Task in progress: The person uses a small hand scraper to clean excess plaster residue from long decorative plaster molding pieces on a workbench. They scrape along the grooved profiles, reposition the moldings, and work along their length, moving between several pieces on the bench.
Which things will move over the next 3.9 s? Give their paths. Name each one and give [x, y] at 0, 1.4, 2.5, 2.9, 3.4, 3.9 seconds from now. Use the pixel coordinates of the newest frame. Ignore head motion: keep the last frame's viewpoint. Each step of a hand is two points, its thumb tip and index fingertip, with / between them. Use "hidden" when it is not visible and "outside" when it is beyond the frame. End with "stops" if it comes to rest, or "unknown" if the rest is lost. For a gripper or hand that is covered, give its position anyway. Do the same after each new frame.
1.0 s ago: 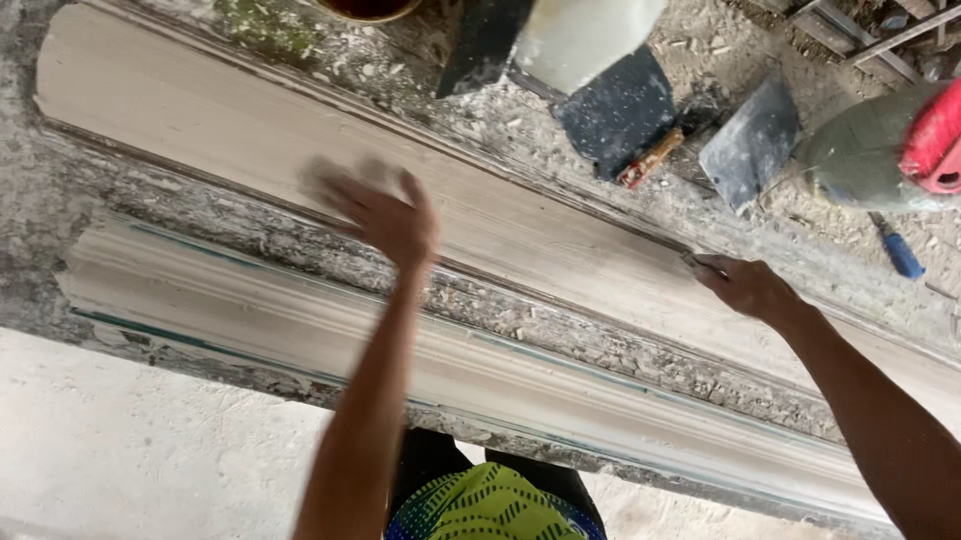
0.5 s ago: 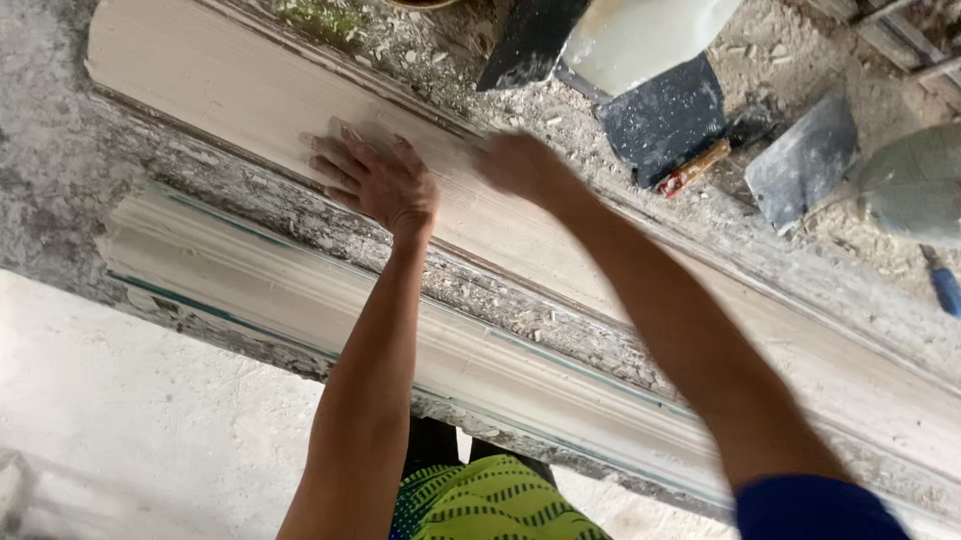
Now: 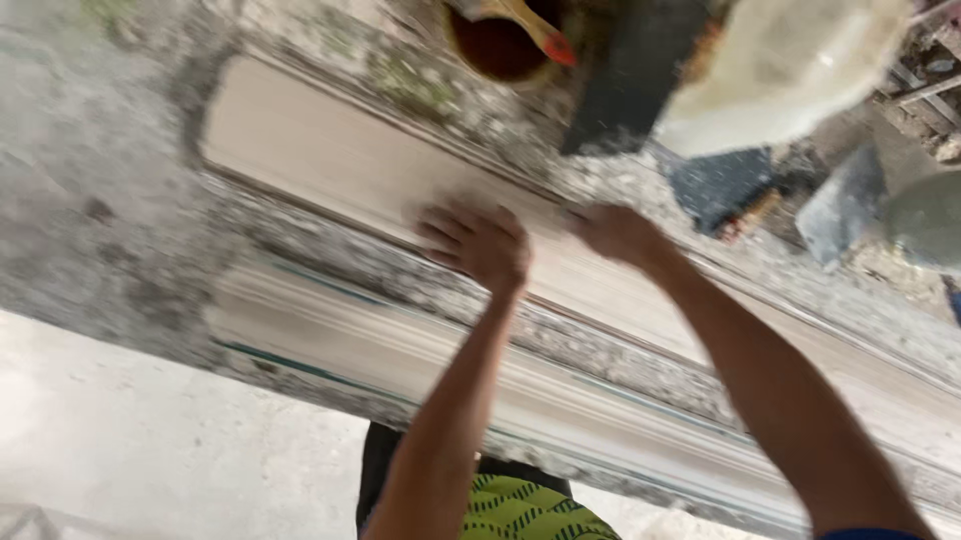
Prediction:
small metal hand scraper: [568, 216] [371, 121] [292, 60] [631, 230] [442, 160] [678, 320]
left hand: [494, 193]/[427, 189] [268, 99]/[232, 89] [269, 95]/[242, 86] [267, 98]/[238, 87] [262, 117]/[226, 104] [253, 124]/[225, 113]
right hand: [566, 222]/[567, 215] [358, 126]/[358, 106] [320, 85]/[325, 69] [646, 244]/[623, 211] [493, 172]/[477, 151] [703, 297]/[683, 299]

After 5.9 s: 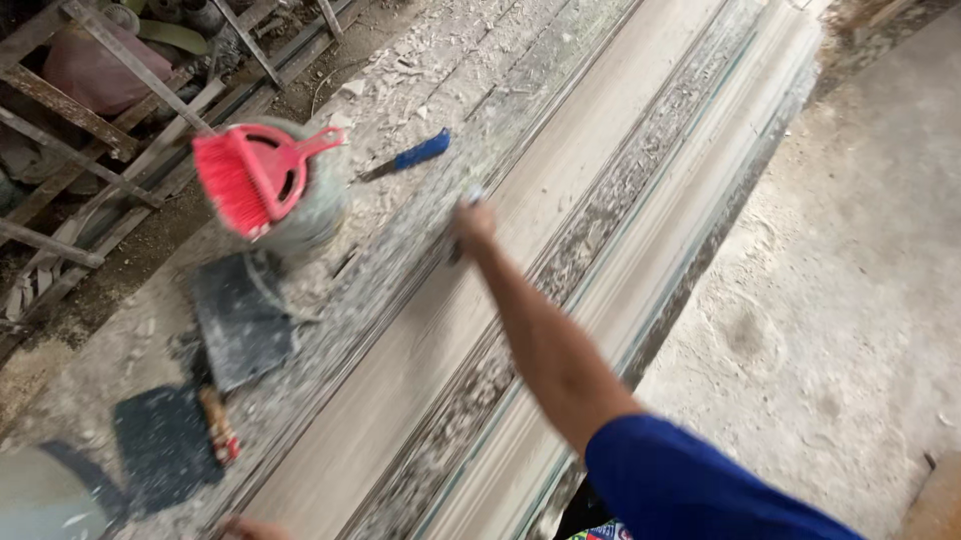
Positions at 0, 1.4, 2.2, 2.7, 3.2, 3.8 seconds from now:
small metal hand scraper: [466, 222] [587, 68] [585, 54] [593, 54] [539, 162] [456, 328]
left hand: [232, 477]/[189, 508] [408, 295]/[377, 296] [429, 305]/[403, 317] [514, 269]/[486, 284] [560, 356]/[535, 377] outside
right hand: [453, 188]/[456, 199] [576, 37]/[565, 58] [578, 16]/[578, 36] outside unknown

